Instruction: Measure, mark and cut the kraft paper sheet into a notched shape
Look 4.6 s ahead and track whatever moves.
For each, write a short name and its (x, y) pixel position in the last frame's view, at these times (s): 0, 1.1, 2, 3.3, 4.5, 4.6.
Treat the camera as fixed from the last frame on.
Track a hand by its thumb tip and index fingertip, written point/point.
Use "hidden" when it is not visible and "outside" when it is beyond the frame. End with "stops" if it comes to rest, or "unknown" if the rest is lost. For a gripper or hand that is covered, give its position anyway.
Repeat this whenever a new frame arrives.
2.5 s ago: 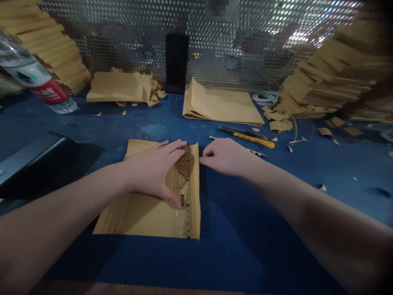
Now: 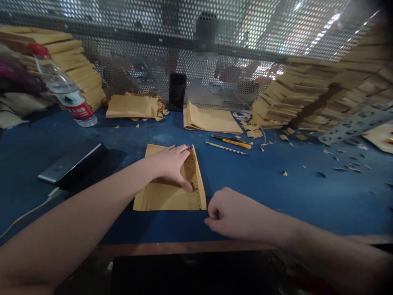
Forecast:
clear plastic ruler: (194, 179) (214, 168) (191, 179) stops
left hand: (188, 187)/(192, 152) (192, 160)/(196, 146) (192, 167)/(192, 158) (186, 187)/(194, 156) (193, 191)/(193, 155) (192, 192)/(194, 155)
right hand: (211, 220)/(230, 230) (229, 193)/(218, 177) (198, 213)/(190, 189) (199, 215)/(189, 190) (206, 208)/(200, 205) (205, 210)/(200, 206)

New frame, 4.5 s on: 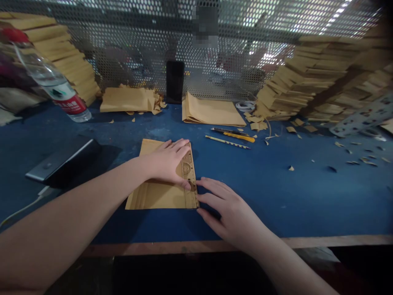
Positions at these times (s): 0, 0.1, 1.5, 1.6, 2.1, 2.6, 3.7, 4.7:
kraft paper sheet: (163, 184) (163, 184) (163, 184) (163, 184) (163, 184) (163, 184) (166, 174) (164, 175)
clear plastic ruler: (189, 176) (188, 177) (174, 187) (175, 186) (181, 182) (180, 181) (182, 178) (189, 182)
left hand: (189, 188)/(191, 149) (188, 189)/(192, 149) (192, 171)/(195, 157) (192, 170)/(194, 155) (188, 164)/(190, 153) (186, 177)/(191, 150) (182, 139)/(181, 135) (188, 161)/(192, 149)
right hand: (203, 206)/(196, 203) (202, 208)/(196, 204) (200, 208)/(186, 192) (200, 208)/(187, 192) (200, 209)/(187, 195) (200, 210)/(190, 198) (200, 210)/(190, 195) (204, 209)/(186, 198)

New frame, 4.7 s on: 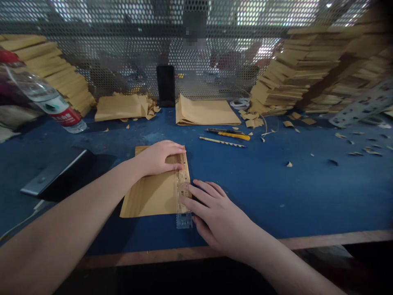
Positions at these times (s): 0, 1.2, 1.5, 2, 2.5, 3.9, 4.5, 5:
kraft paper sheet: (157, 181) (160, 183) (160, 185) (160, 187) (160, 187) (161, 190) stops
clear plastic ruler: (183, 187) (193, 183) (193, 182) (194, 183) (189, 179) (183, 181) stops
left hand: (182, 165)/(186, 152) (179, 161)/(183, 148) (185, 172)/(187, 151) (187, 177)/(185, 145) stops
right hand: (198, 214)/(180, 203) (196, 222)/(193, 209) (199, 219)/(190, 200) (199, 219)/(190, 199) (197, 211)/(188, 195) (191, 206)/(180, 193) (194, 206)/(184, 193) (192, 208)/(186, 198)

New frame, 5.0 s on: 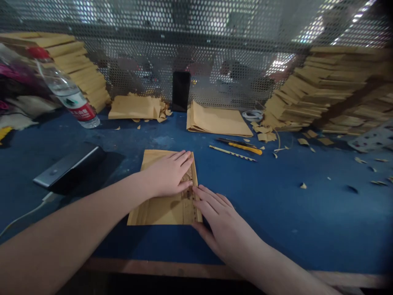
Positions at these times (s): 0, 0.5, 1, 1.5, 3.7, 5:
clear plastic ruler: (189, 188) (189, 187) (189, 176) (191, 180) (188, 189) (188, 189)
yellow utility knife with black strip: (241, 146) (241, 146) (241, 146) (241, 146) hidden (204, 149)
left hand: (192, 183)/(196, 161) (192, 183)/(194, 159) (192, 175)/(194, 157) (189, 182)/(197, 160) (196, 203)/(195, 157) (193, 208)/(193, 157)
right hand: (197, 219)/(192, 207) (199, 190)/(199, 197) unknown

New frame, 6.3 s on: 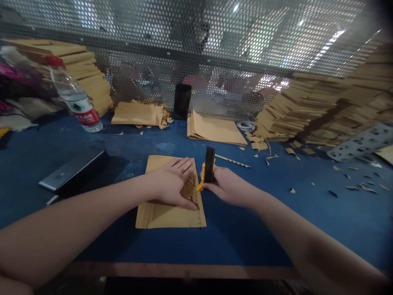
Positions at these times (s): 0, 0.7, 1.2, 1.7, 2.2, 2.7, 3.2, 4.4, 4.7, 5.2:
kraft paper sheet: (171, 204) (171, 204) (171, 204) (171, 204) (171, 204) (171, 204) (172, 192) (179, 200) stops
clear plastic ruler: (193, 194) (194, 193) (179, 196) (171, 197) (172, 194) (175, 194) (174, 194) (193, 195) stops
yellow utility knife with black strip: (207, 170) (243, 177) (244, 161) (245, 153) (238, 155) (242, 155) stops
left hand: (197, 211)/(196, 165) (195, 195)/(196, 169) (190, 176)/(193, 162) (188, 175)/(193, 161) (194, 179)/(193, 159) (192, 175)/(195, 159) (192, 173)/(196, 159) (198, 185)/(195, 168) (201, 200)/(193, 168) (198, 208)/(193, 164)
right hand: (201, 184)/(198, 178) (228, 185)/(229, 185) unknown

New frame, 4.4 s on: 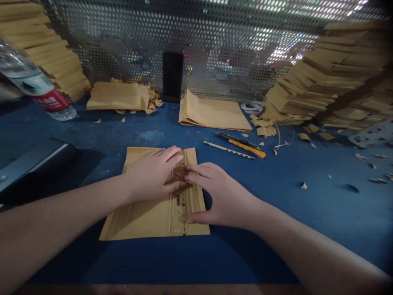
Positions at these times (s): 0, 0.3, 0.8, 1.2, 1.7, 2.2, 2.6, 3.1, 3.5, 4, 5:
kraft paper sheet: (157, 201) (157, 201) (157, 201) (157, 201) (157, 201) (157, 201) (157, 201) (157, 201) (157, 201) (157, 201) (152, 210)
left hand: (185, 183)/(183, 161) (187, 202)/(181, 162) (183, 212)/(181, 156) (182, 212)/(182, 157) (183, 212)/(182, 157) (184, 211)/(182, 157) (183, 211)/(182, 156) (179, 218)/(182, 154) (178, 221)/(181, 153) (179, 221)/(181, 152) (175, 226)/(180, 151)
right hand: (188, 223)/(185, 181) (188, 220)/(185, 180) (186, 215)/(184, 178) (186, 214)/(184, 180) (188, 220)/(184, 179) (188, 235)/(184, 176) (189, 235)/(183, 178) (188, 235)/(183, 177) (189, 236)/(183, 177) (205, 170)/(203, 164) unknown

